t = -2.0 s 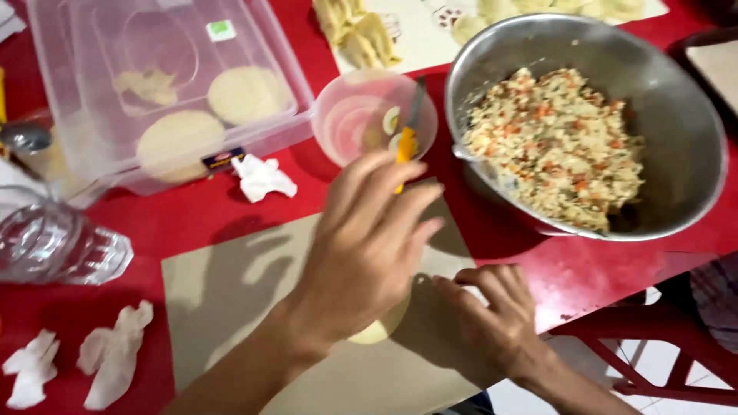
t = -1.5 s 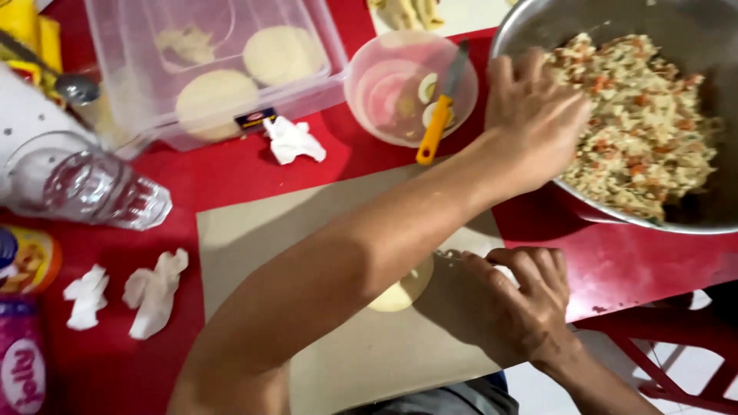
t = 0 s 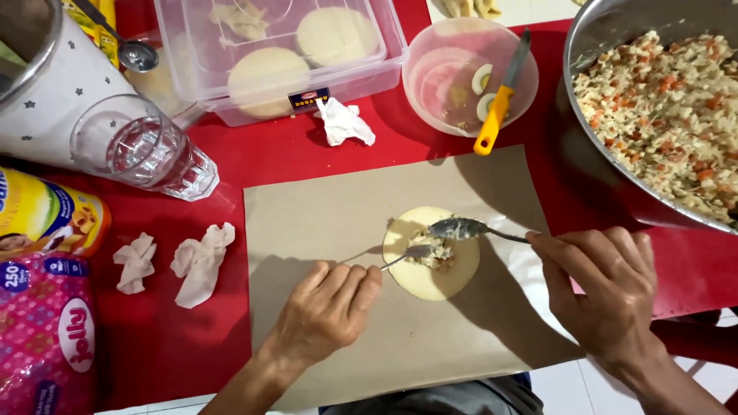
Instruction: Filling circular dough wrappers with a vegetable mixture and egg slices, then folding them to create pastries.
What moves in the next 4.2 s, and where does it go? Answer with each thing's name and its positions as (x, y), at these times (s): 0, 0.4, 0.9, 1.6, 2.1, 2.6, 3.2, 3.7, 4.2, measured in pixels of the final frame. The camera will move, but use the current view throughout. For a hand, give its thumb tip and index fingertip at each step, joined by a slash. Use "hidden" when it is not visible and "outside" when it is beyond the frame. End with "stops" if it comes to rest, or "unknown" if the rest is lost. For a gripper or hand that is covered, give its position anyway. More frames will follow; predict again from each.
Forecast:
small metal spoon: (402, 257) (392, 253) (391, 252) (398, 280) (385, 270) (393, 269) (385, 237) (394, 238) (393, 240)
large metal spoon: (491, 233) (493, 258) (493, 252) (483, 272) (511, 250) (492, 262) (488, 256) (494, 254) (473, 266)
left hand: (371, 277)/(373, 272) (364, 266)/(366, 275) (348, 273)/(357, 284) (379, 303)/(377, 300) (357, 299)/(357, 297) (371, 290)/(369, 294) (341, 260)/(350, 270) (355, 248)/(369, 249) (358, 250)/(369, 253)
right hand: (542, 238)/(535, 244) (530, 271)/(530, 270) (550, 268)/(539, 273) (520, 286)/(516, 289) (570, 254)/(554, 265) (527, 275)/(529, 280) (540, 260)/(523, 269) (542, 253)/(525, 262) (513, 270)/(509, 275)

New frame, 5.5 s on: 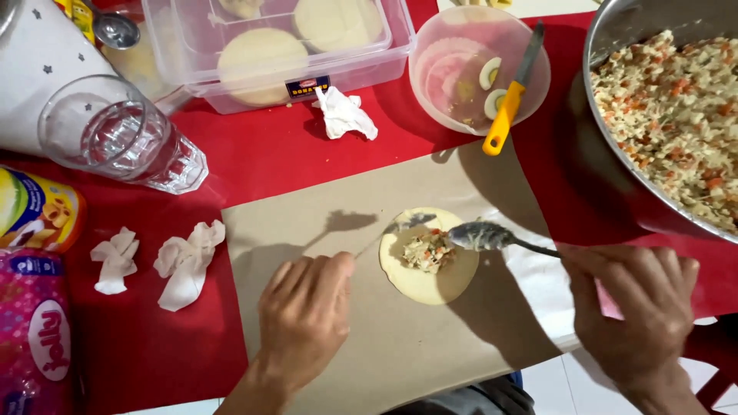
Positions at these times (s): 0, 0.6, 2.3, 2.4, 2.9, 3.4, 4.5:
small metal spoon: (390, 229) (635, 139) (644, 170) stops
large metal spoon: (521, 243) hidden (677, 167) stops
yellow-handled knife: (513, 91) (513, 91) (513, 91) (513, 91) (523, 77) (542, 73) (528, 67)
left hand: (335, 267)/(350, 267) (623, 189)/(626, 130) (440, 184)/(431, 165) (433, 178)/(424, 162) (457, 112)/(454, 100) (487, 81)/(481, 77) (481, 95)/(491, 69)

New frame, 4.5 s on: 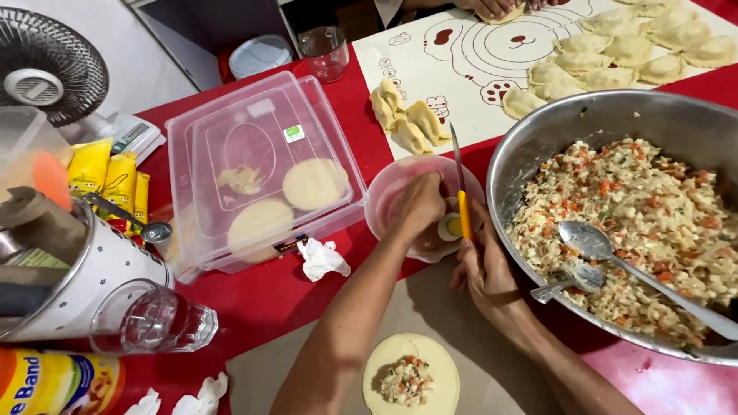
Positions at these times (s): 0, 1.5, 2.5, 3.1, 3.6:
yellow-handled knife: (462, 194) (448, 225) (426, 229) stops
left hand: (437, 216)/(443, 192) (410, 389)/(414, 356) (401, 381)/(402, 376) (400, 384)/(396, 376) (366, 343)/(367, 327)
right hand: (469, 241)/(478, 207) (442, 268)/(454, 231) (416, 376)/(409, 377) (401, 387)/(399, 377) (408, 370)/(399, 354)

